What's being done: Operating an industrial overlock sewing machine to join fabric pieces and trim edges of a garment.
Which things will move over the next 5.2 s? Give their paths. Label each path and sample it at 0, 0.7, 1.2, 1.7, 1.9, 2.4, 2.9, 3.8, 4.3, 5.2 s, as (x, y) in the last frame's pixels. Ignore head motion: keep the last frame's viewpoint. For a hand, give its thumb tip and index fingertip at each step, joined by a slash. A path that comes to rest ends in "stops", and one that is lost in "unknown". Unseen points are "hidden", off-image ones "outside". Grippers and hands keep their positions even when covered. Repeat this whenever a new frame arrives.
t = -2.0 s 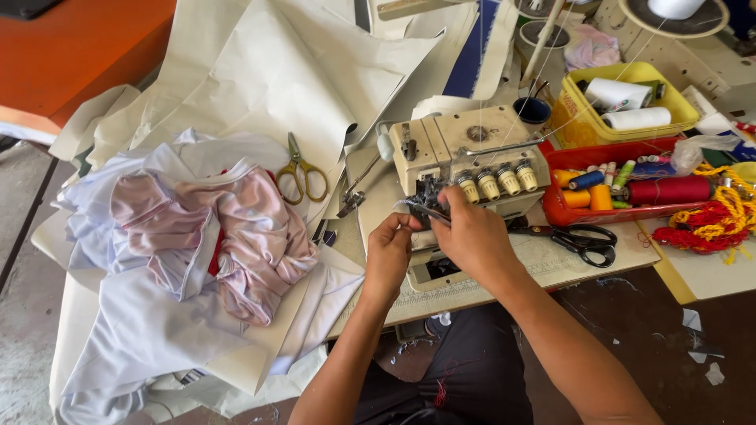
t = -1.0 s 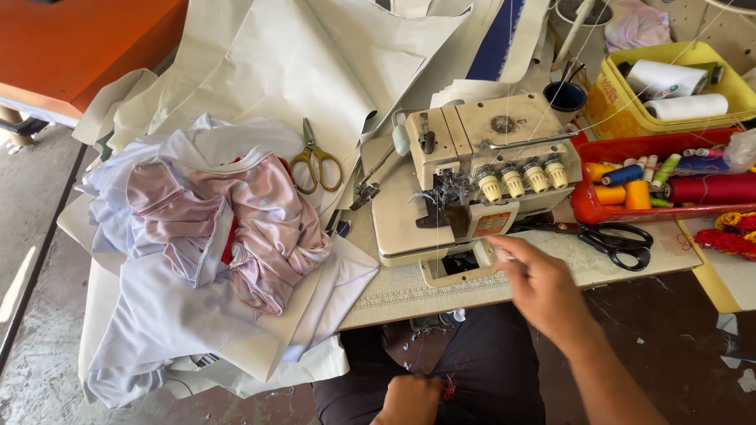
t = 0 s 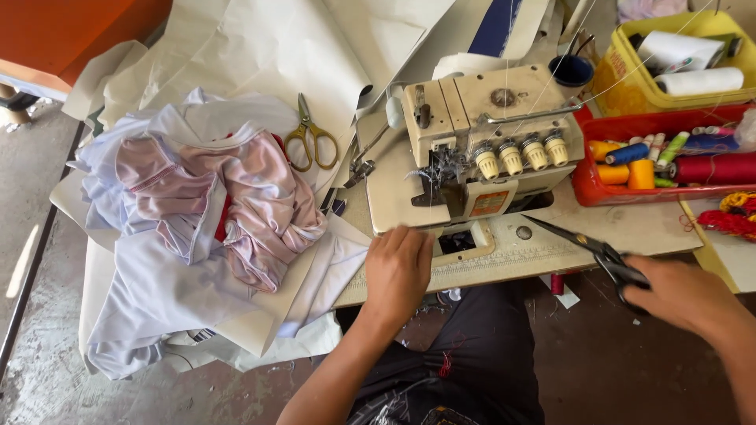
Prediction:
black scissors: (602, 254) (473, 346) (512, 267) (501, 232) stops
metal tweezers: hidden hidden hidden hidden (430, 255) (469, 280) (505, 260) (456, 316) (451, 325) (435, 272)
white thread strand: (428, 207) (420, 239) (421, 237) (417, 232) (416, 227) hidden hidden (416, 213) stops
left hand: (430, 235)/(423, 249) (412, 296)/(414, 306) (433, 374)/(421, 362) (402, 344)/(408, 297) (395, 307)/(395, 299) (444, 258)/(465, 248) (468, 243)/(455, 246) (396, 239)/(396, 242) (397, 244)/(397, 246) (401, 236)/(404, 234)
right hand: (631, 290)/(631, 267) (517, 381)/(488, 377) (553, 296)/(527, 268) (490, 250)/(486, 241) (409, 253)/(419, 240) (446, 264)/(440, 274) (473, 251)/(468, 260) (456, 321)/(442, 301) (422, 321)/(423, 321) (416, 253)/(412, 248)

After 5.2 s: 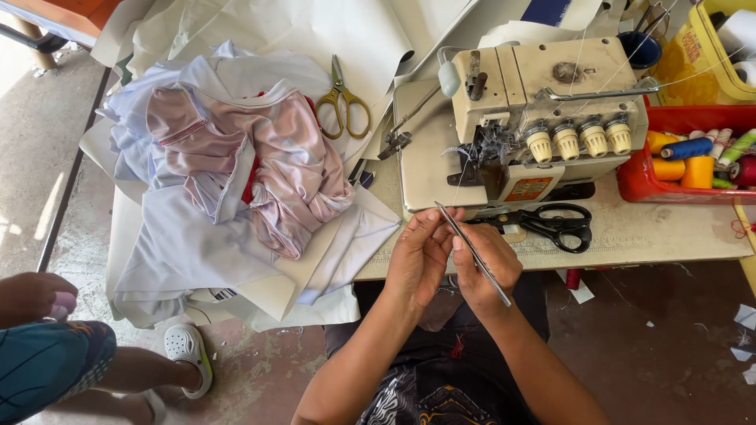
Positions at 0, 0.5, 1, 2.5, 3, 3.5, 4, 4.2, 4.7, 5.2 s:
metal tweezers: (475, 255) (515, 249) (513, 208) (509, 206) (508, 208) (501, 209) stops
white thread strand: (456, 195) (471, 193) (474, 171) (472, 176) (472, 178) stops
left hand: (435, 214)/(439, 213) (425, 240)/(430, 216) (453, 144)/(437, 135) (451, 165)/(463, 159) (449, 167)/(468, 159) (450, 164)/(464, 156) (447, 165)/(454, 159) (447, 166)/(452, 161) (448, 166)/(453, 162) (446, 164)/(463, 160)
right hand: (457, 234)/(452, 228) (498, 230)/(482, 226) (494, 186)/(488, 183) (489, 184)/(482, 181) stops

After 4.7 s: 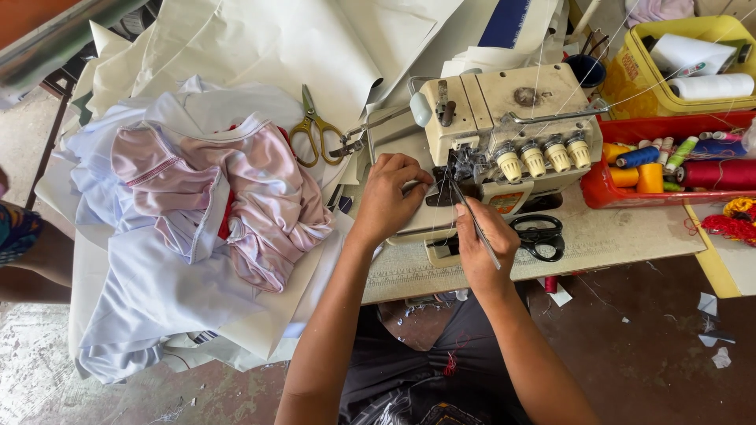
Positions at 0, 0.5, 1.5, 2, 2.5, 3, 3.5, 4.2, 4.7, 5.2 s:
metal tweezers: (476, 226) (476, 227) (475, 226) (474, 226) (475, 226) (480, 229) (493, 243) (479, 229) (492, 257) (488, 274)
white thread strand: (449, 203) (449, 204) hidden hidden hidden hidden hidden (422, 194) (432, 193) (444, 222)
left hand: (426, 188)/(430, 184) (424, 187)/(439, 181) (422, 187)/(443, 176) (420, 186)/(440, 175) (421, 187)/(443, 177) (409, 184)/(437, 175) (395, 189)/(413, 165) (399, 196)/(410, 191) (420, 203)/(431, 195) (443, 212)/(445, 222)
right hand: (464, 205)/(460, 198) (463, 206)/(459, 201) (463, 206)/(458, 201) (463, 207)/(458, 201) (463, 207)/(460, 200) (464, 213)/(463, 206) (478, 221)/(473, 214) (466, 213)/(463, 209) (475, 241)/(470, 230) (466, 256)/(467, 244)

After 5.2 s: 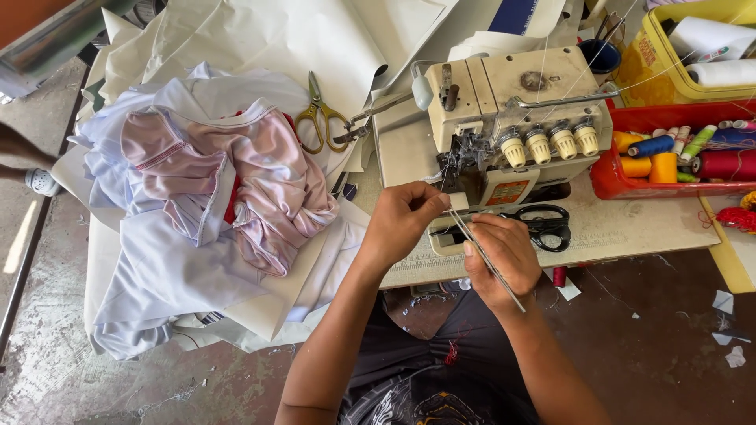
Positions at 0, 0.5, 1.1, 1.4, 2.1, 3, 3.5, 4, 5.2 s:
metal tweezers: (487, 260) (491, 245) (480, 214) (480, 211) (480, 210) (480, 210) (481, 211) (479, 211) (510, 239)
white thread strand: (444, 208) (430, 181) (429, 178) (429, 177) (428, 176) (428, 177) (428, 177) hidden hidden
left hand: (443, 198)/(446, 208) (408, 179)/(415, 169) (396, 181)/(391, 162) (396, 180)/(391, 162) (397, 180)/(390, 161) (397, 180)/(390, 162) (398, 180)/(391, 162) (423, 170)/(437, 172) (435, 164)/(435, 161)
right hand: (464, 242)/(466, 229) (476, 226)/(469, 218) (467, 197)/(464, 190) (466, 193)/(460, 189) (466, 192)/(460, 187) (467, 192)/(463, 186) (466, 191)/(461, 187) (464, 192)/(460, 187) (494, 222)/(495, 208)

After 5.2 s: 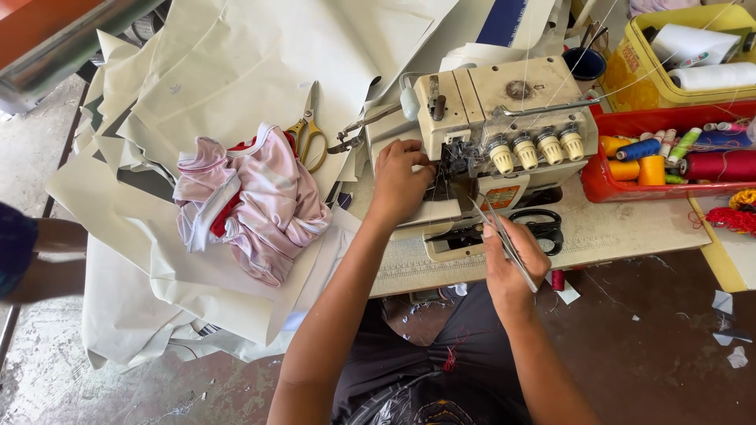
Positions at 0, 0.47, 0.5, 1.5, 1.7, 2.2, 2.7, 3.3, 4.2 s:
metal tweezers: (507, 243) (525, 265) (526, 266) (647, 283) (673, 264) (747, 206) (634, 158) hidden hidden
metal presser foot arm: (363, 124) (363, 124) (363, 124) (363, 124) (363, 124) (363, 124) (361, 125) (397, 145) (417, 141)
left hand: (431, 170)/(431, 168) (435, 167)/(430, 167) (435, 167)/(430, 167) (297, 190)/(302, 191) (338, 198)/(330, 180) (365, 180)/(360, 165) (353, 139)/(350, 139) (396, 165)/(389, 181) (428, 187)/(430, 159)
right hand: (491, 227)/(491, 213) (503, 248)/(507, 239) (504, 249)/(508, 240) (627, 260)/(652, 262) (647, 258)/(673, 249) (744, 197)/(755, 198) (623, 159)/(624, 156) (573, 132)/(574, 107) (439, 107)/(468, 92)

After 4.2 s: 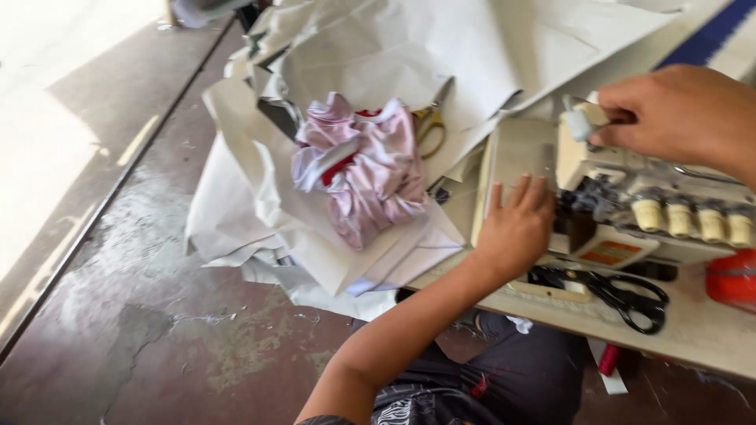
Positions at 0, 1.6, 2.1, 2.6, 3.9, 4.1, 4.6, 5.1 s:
pink garment with red lining: (361, 168) (375, 173) (333, 155) (313, 121) (312, 111) (397, 208) (402, 226) (410, 229)
left hand: (543, 216)/(554, 190) (357, 71)/(353, 81) (286, 32)/(285, 39) outside (431, 102)/(430, 91) (490, 151)/(496, 137) (541, 239)/(550, 244) (557, 263)/(568, 236)
right hand: (594, 142)/(636, 138) (448, 239)/(436, 215) (368, 157)/(350, 109) outside/(388, 32) (449, 83)/(462, 91) (485, 260)/(487, 271) (518, 342)/(504, 345) (546, 352)/(533, 354)

